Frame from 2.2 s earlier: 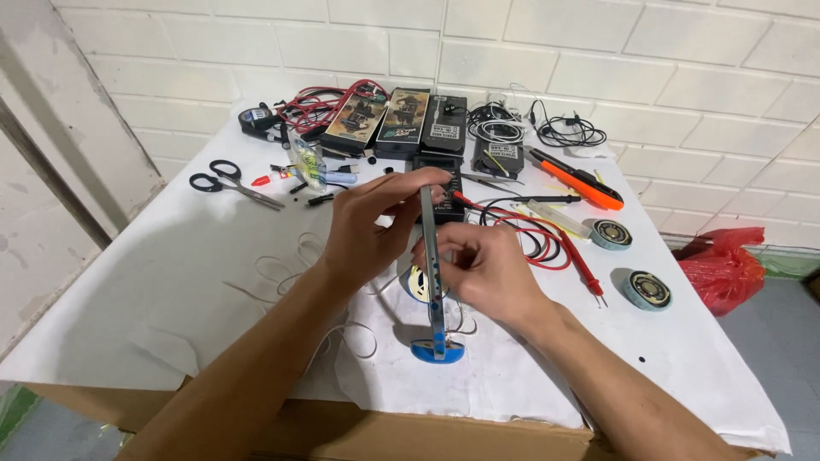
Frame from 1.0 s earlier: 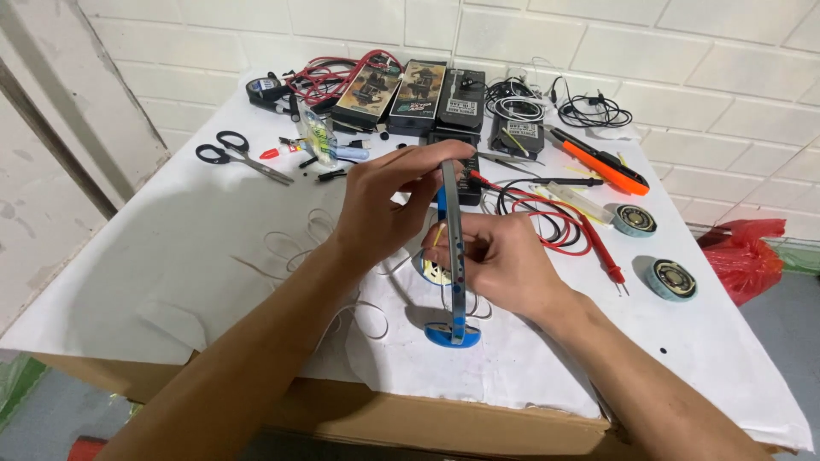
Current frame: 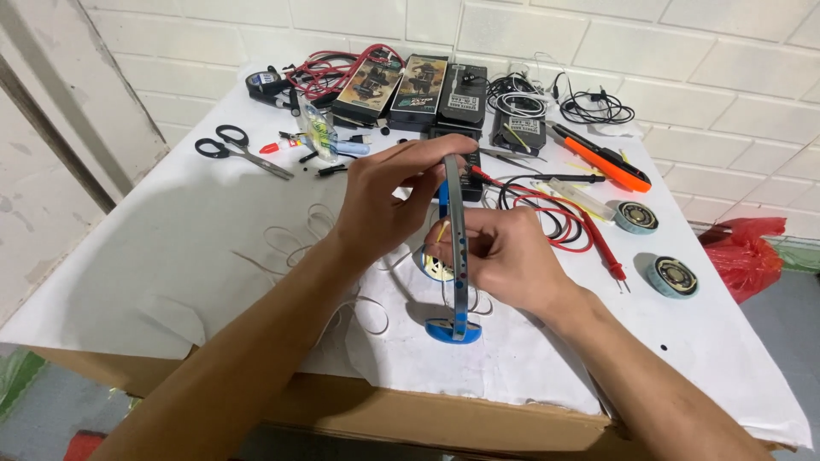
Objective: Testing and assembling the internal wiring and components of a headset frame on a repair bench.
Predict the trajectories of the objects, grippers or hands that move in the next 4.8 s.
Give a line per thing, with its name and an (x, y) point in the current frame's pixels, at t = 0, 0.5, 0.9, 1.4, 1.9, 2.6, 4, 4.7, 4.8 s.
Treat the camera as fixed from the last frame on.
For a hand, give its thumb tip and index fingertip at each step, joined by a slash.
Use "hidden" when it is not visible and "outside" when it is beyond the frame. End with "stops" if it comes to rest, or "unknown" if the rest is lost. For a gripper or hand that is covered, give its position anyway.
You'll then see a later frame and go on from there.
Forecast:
blue headset frame: (457, 238) (459, 239) (462, 239) (459, 239) (459, 239) (459, 241) (452, 244) (430, 244) (428, 242)
yellow cotton swab: (441, 234) (443, 233) (442, 232) (438, 235) (442, 228) (443, 239) (482, 208) (449, 249) (451, 249)
left hand: (441, 167)/(468, 135) (442, 163)/(469, 133) (442, 162)/(469, 134) (442, 163)/(469, 132) (440, 164)/(468, 131) (442, 165)/(470, 134) (439, 165)/(467, 145) (448, 164)/(467, 150) (449, 167)/(467, 153)
right hand: (435, 251)/(434, 249) (434, 250)/(432, 246) (429, 247)/(429, 245) (429, 254)/(428, 247) (431, 248)/(430, 241) (432, 258)/(430, 255) (476, 231)/(471, 220) (461, 245)/(464, 239) (459, 236)/(463, 231)

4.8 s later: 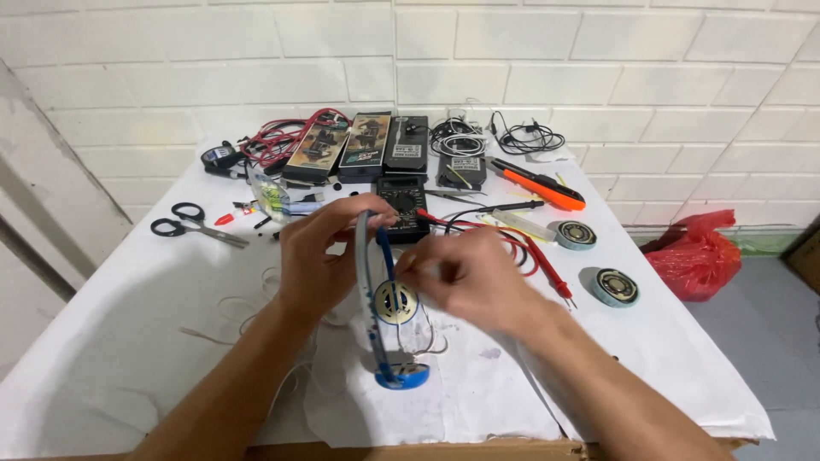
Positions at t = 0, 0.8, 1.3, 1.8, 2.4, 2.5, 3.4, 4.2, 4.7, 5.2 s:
blue headset frame: (368, 292) (426, 293) (423, 297) (406, 299) (412, 295) (412, 293) (438, 285) (445, 279) stops
yellow cotton swab: (395, 295) (388, 284) (387, 301) (388, 302) (389, 298) (389, 285) (404, 271) (417, 276) (410, 280) (404, 289)
right hand: (400, 281)/(404, 275) (386, 290)/(389, 290) (391, 286)/(388, 288) (395, 295)/(398, 294) (382, 292)/(391, 297) (382, 282)/(395, 296) (399, 276)/(420, 287) (440, 262)/(419, 267) (403, 289)/(412, 294) (398, 295)/(402, 297)

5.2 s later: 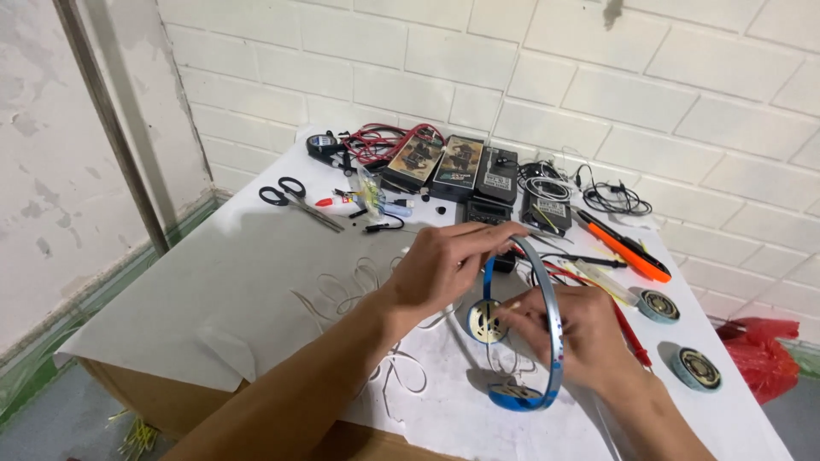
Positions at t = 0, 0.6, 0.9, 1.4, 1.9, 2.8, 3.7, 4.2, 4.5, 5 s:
yellow cotton swab: (505, 312) (518, 295) (514, 298) (509, 303) (511, 308) (500, 312) (496, 307) (494, 304) (490, 306) (505, 295)
right hand: (499, 316)/(500, 319) (511, 298)/(512, 302) (509, 299)/(513, 309) (501, 309)/(506, 316) (502, 315)/(515, 335) (491, 316)/(504, 331) (490, 307)/(497, 314) (486, 305)/(492, 314) (487, 313)/(493, 322) (502, 299)/(508, 310)

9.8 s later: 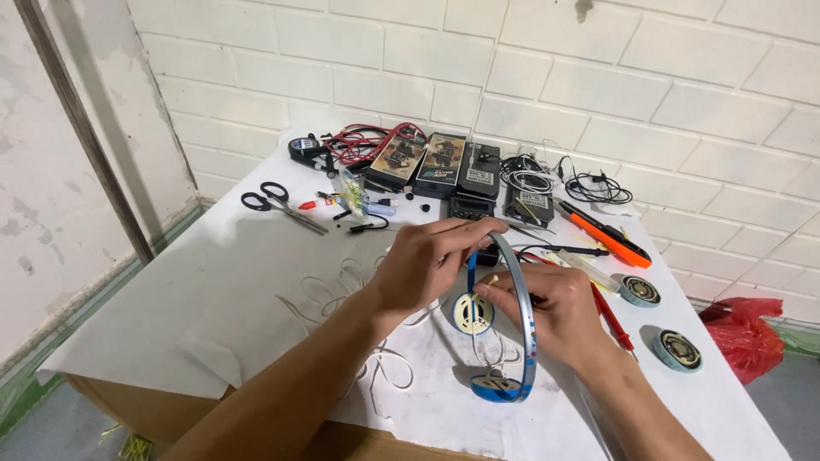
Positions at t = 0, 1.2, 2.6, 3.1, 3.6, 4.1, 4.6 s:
blue headset frame: (527, 307) (527, 302) (525, 303) (499, 306) (455, 293) (492, 311) (519, 290)
yellow cotton swab: (486, 288) (486, 285) (511, 252) (574, 225) (651, 258) hidden hidden
left hand: (477, 240)/(503, 221) (461, 238)/(501, 222) (477, 238)/(501, 221) (484, 233)/(504, 215) (486, 235)/(484, 211) (485, 231)/(485, 221) (488, 230)/(500, 211)
right hand: (480, 291)/(484, 296) (479, 291)/(480, 295) (506, 262)/(503, 274) (570, 223)/(560, 235) (664, 259)/(655, 259) (580, 234)/(579, 228) (361, 129)/(364, 132)

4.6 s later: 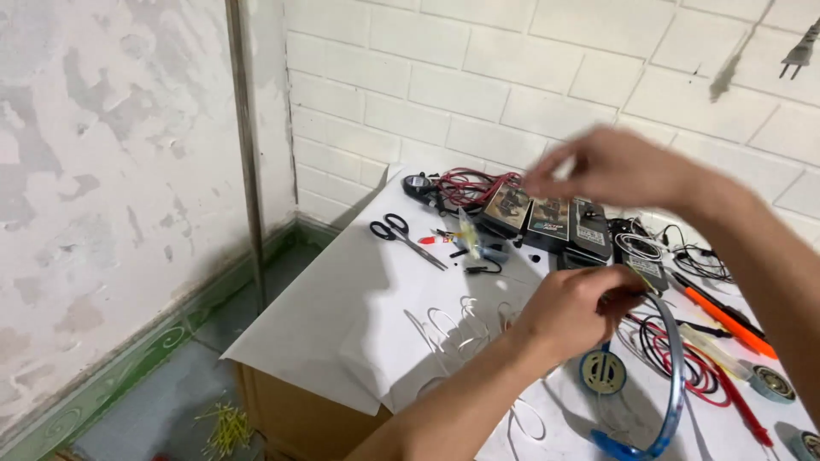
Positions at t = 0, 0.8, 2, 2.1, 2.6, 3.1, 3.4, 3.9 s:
blue headset frame: (669, 365) (562, 345) (563, 358) stops
clear plastic bag of yellow swabs: (466, 234) (467, 205) (689, 398) (677, 423) outside outside outside outside
left hand: (629, 298)/(647, 282) (576, 279)/(578, 267) (666, 393)/(664, 382) (676, 401)/(668, 371) outside/(680, 394) outside outside (507, 460)/outside
right hand: (530, 190)/(522, 190) (471, 200)/(487, 212) (716, 442)/(688, 453) outside outside outside outside outside

